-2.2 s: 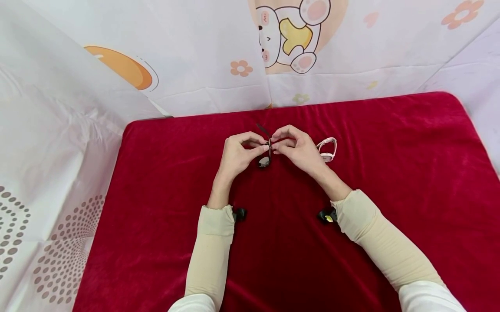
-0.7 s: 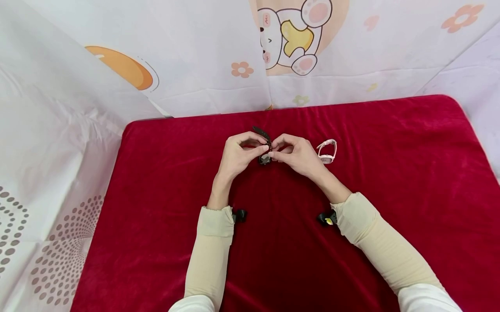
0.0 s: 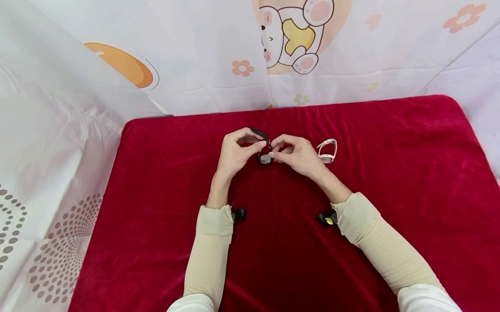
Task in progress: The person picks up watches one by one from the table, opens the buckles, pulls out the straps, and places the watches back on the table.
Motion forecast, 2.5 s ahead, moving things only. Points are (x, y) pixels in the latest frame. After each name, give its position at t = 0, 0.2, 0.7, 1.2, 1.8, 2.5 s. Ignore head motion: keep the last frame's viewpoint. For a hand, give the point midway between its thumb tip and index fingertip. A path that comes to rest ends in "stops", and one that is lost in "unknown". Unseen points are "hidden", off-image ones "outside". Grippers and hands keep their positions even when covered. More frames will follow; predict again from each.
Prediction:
left hand: (263, 141) (261, 140) (255, 136) (253, 133) (251, 131) unknown

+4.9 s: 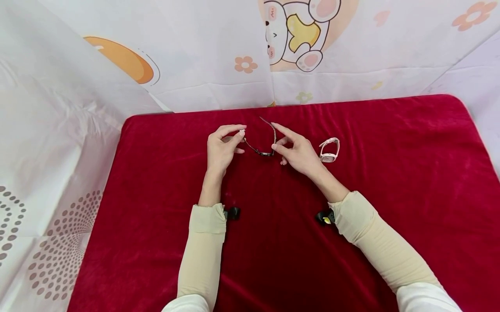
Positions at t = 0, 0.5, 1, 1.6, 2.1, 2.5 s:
left hand: (242, 129) (248, 137) (249, 139) stops

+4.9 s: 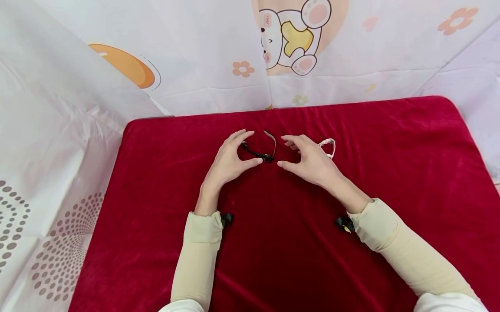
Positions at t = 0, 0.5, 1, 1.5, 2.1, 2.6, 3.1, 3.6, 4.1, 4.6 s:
left hand: (255, 146) (264, 146) (268, 145) (276, 145) (287, 147) (296, 145) (305, 146) unknown
right hand: (280, 150) (286, 149) (294, 151) (303, 148) (314, 147) (321, 148) (327, 145) (330, 147) (333, 149) (333, 150)

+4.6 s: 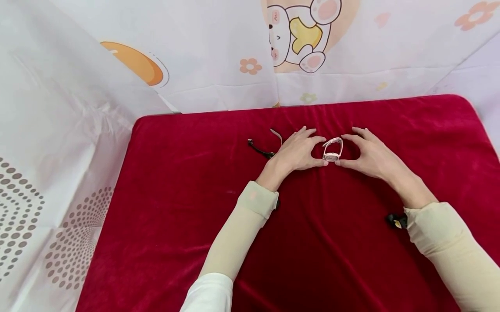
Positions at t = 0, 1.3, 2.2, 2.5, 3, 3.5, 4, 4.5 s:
pale pink watch: (333, 150) (333, 146) (333, 143) (332, 143) (331, 142) (328, 141) stops
right hand: (341, 149) (338, 150) (340, 146) (337, 147) (338, 145) (336, 143) (333, 142) (337, 136)

